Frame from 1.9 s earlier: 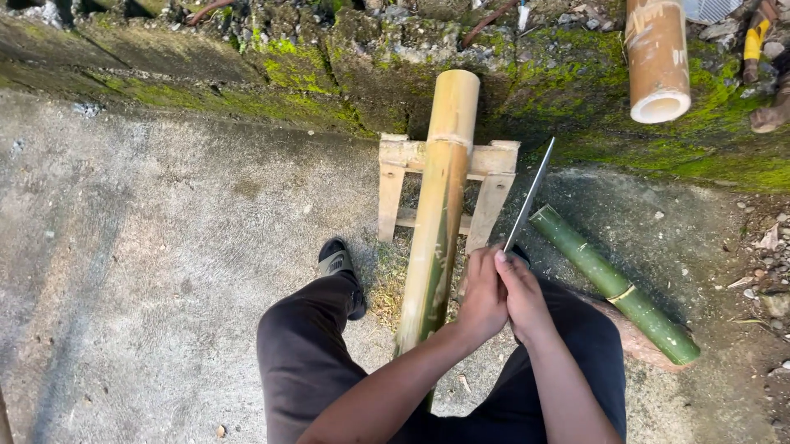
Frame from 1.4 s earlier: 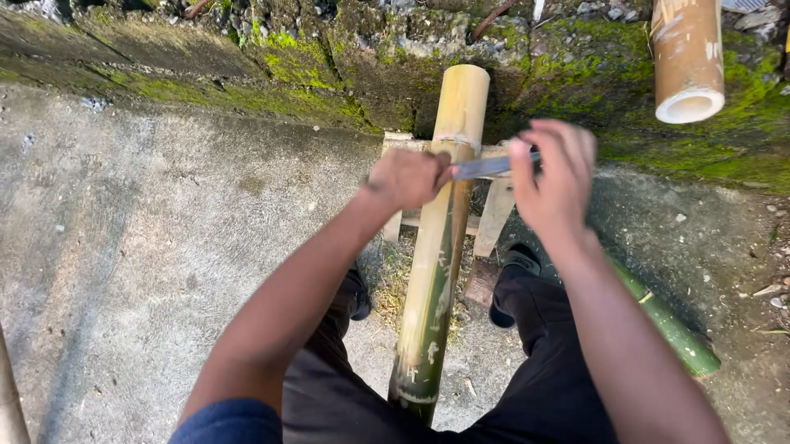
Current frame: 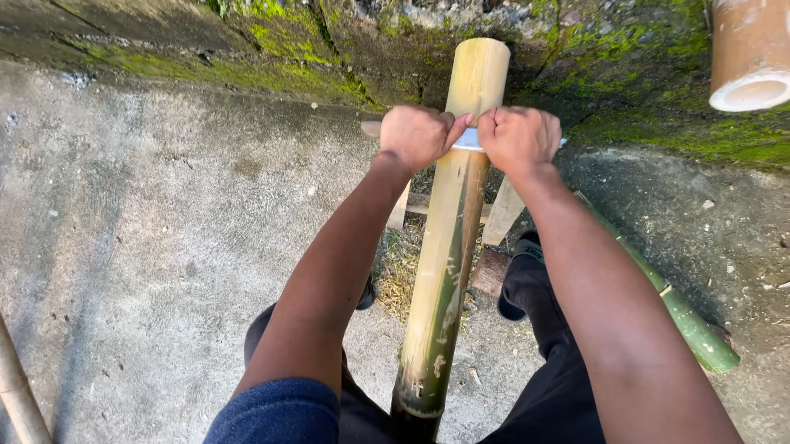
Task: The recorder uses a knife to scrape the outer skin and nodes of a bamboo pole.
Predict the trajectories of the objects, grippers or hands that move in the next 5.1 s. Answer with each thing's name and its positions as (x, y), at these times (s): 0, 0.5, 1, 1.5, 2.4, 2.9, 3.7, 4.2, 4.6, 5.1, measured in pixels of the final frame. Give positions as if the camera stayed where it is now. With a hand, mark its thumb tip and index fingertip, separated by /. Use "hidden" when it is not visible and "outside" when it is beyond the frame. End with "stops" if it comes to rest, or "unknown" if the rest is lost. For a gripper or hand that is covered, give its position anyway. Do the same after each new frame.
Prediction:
knife with wooden handle: (463, 137) (462, 130) (463, 132) (461, 134) (461, 144) (461, 139) (463, 135) (463, 137) (461, 153) (460, 161)
left hand: (469, 120)/(437, 138) (473, 113)/(439, 128) (472, 115)/(436, 132) (472, 119)/(437, 134) (469, 131)/(432, 148) (467, 123)/(434, 140) (471, 113)/(441, 136) (466, 109)/(441, 145) (463, 128)/(440, 161) (461, 137)/(437, 170)
right hand: (487, 111)/(495, 125) (491, 104)/(496, 121) (491, 105)/(499, 122) (490, 108)/(495, 130) (484, 119)/(490, 133) (486, 116)/(491, 124) (492, 113)/(497, 134) (493, 117)/(498, 135) (489, 133)/(495, 153) (488, 142)/(494, 162)

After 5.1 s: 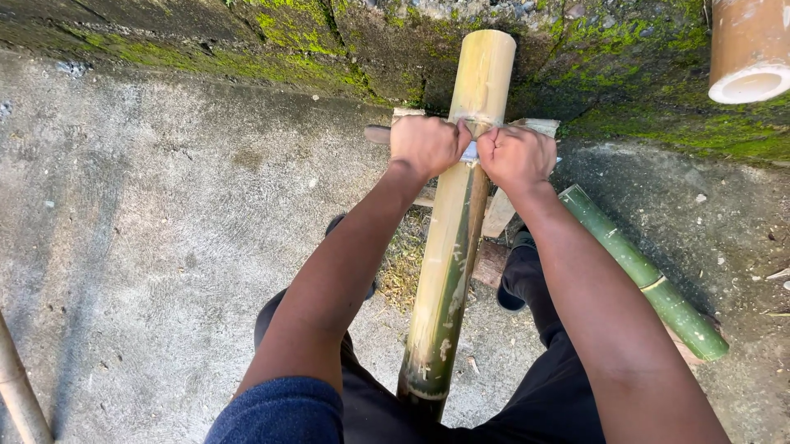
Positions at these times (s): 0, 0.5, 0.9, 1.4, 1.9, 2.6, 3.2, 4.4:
knife with wooden handle: (463, 148) (463, 150) (463, 151) (463, 154) (462, 164) (459, 190) (457, 203) (450, 254)
left hand: (464, 123)/(439, 157) (464, 126)/(439, 160) (465, 128)/(440, 161) (465, 128)/(442, 160) (461, 140)/(440, 170) (461, 166)/(438, 194) (459, 181)/(436, 212) (452, 232)/(426, 261)
right hand: (492, 128)/(496, 149) (492, 130)/(496, 149) (492, 132)/(497, 149) (492, 133)/(498, 152) (490, 144)/(496, 163) (490, 171)/(495, 191) (488, 185)/(492, 206) (482, 237)/(485, 257)

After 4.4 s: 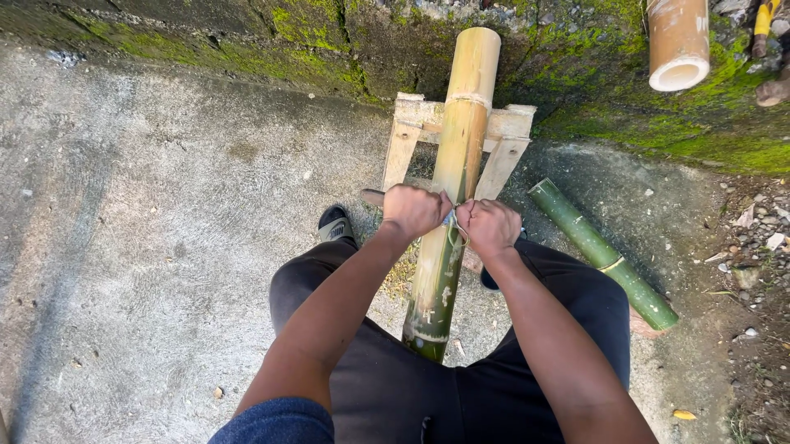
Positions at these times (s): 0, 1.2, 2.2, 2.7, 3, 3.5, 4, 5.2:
knife with wooden handle: (443, 216) (440, 268) (234, 232) (458, 106) (460, 91) (462, 94) (461, 101) (461, 112)
left hand: (445, 196)/(422, 223) (443, 246)/(424, 268) (251, 234)/(252, 223) (471, 95)/(441, 105) (476, 76)/(446, 90) (471, 75)/(445, 95) (468, 80)/(443, 102) (467, 93)/(443, 114)
right hand: (471, 199)/(473, 219) (465, 254)/(466, 268) (511, 236)/(517, 239) (487, 81)/(490, 104) (482, 69)/(491, 88) (486, 72)/(486, 84) (485, 80)/(485, 90) (483, 94)/(484, 104)

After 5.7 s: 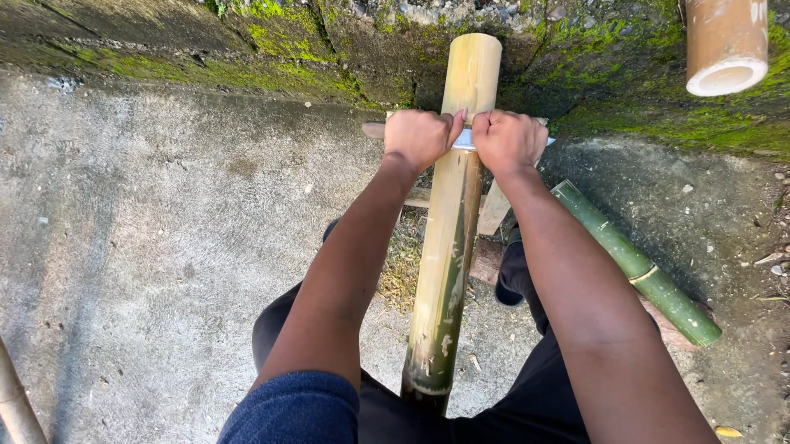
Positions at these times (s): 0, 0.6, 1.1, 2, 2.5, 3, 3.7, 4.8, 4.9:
knife with wooden handle: (458, 138) (451, 159) (453, 119) (453, 141) (452, 155) (452, 134) (451, 141) (447, 162) (448, 164)
left hand: (464, 117)/(437, 141) (458, 146)/(429, 165) (467, 92)/(439, 123) (463, 116)/(440, 147) (462, 133)/(436, 165) (461, 108)/(436, 141) (459, 117)/(437, 147) (454, 143)/(432, 174) (455, 144)/(431, 175)
right hand: (485, 115)/(486, 125) (482, 133)/(486, 151) (483, 99)/(486, 113) (481, 124)/(484, 137) (482, 135)/(486, 162) (481, 117)/(483, 130) (480, 121)/(484, 133) (477, 143)/(479, 159) (477, 145)/(480, 163)

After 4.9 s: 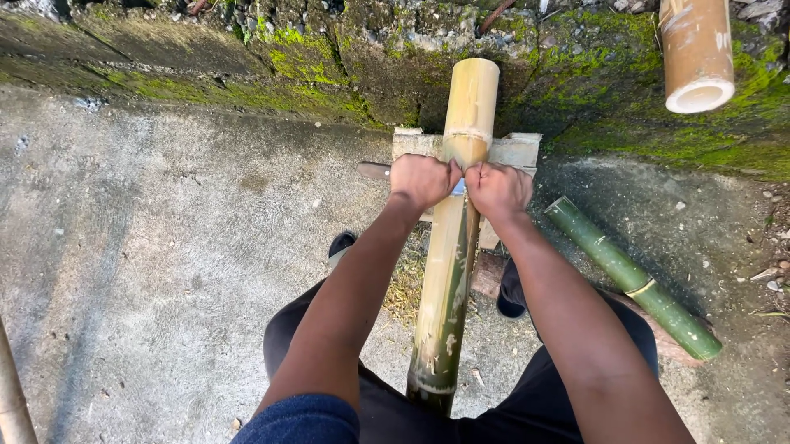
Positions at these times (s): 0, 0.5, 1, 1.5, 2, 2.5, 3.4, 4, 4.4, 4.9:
knife with wooden handle: (448, 183) (447, 189) (446, 197) (445, 201) (434, 296) (444, 246) (453, 166) (445, 219) (453, 170) (452, 178)
left hand: (455, 164)/(432, 193) (454, 171)/(432, 200) (454, 177)/(429, 207) (454, 180)/(430, 208) (445, 286)/(422, 297) (455, 230)/(424, 251) (464, 150)/(440, 175) (457, 202)/(433, 222) (465, 153)/(442, 171) (464, 157)/(445, 179)
right hand: (476, 165)/(479, 182) (474, 172)/(478, 187) (474, 178)/(478, 194) (472, 182)/(478, 199) (460, 280)/(468, 295) (473, 222)/(482, 246) (481, 149)/(485, 160) (475, 197)/(480, 219) (483, 149)/(487, 166) (480, 156)/(485, 165)

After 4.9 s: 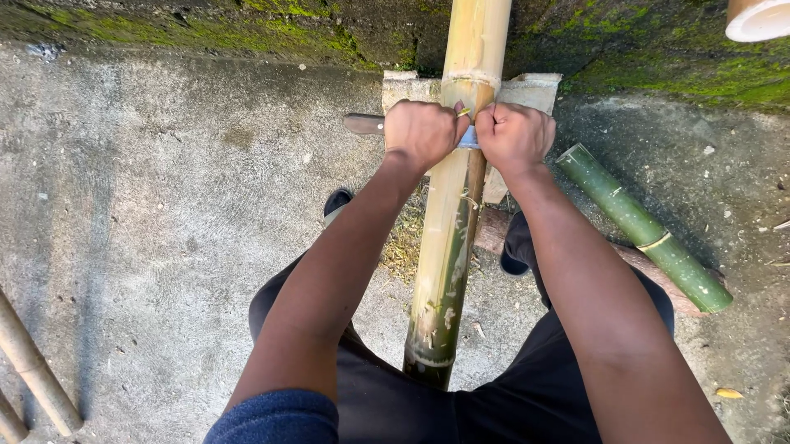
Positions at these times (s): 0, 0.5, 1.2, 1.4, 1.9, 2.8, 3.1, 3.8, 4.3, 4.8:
knife with wooden handle: (452, 134) (448, 173) (444, 194) (450, 136) (450, 123) (446, 185) (444, 234) (444, 189) (430, 266) (445, 239)
left hand: (465, 108)/(442, 136) (462, 157)/(432, 182) (459, 176)/(425, 198) (465, 116)/(436, 140) (464, 99)/(437, 128) (457, 163)/(432, 193) (455, 215)/(426, 236) (458, 171)/(432, 190) (439, 241)/(412, 264) (458, 227)/(423, 241)
right hand: (485, 107)/(491, 118) (481, 149)/(487, 170) (481, 164)/(480, 186) (490, 104)/(490, 131) (485, 92)/(488, 106) (479, 159)/(484, 178) (479, 207)/(484, 231) (482, 164)/(485, 183) (464, 239)/(471, 261) (480, 218)/(482, 238)

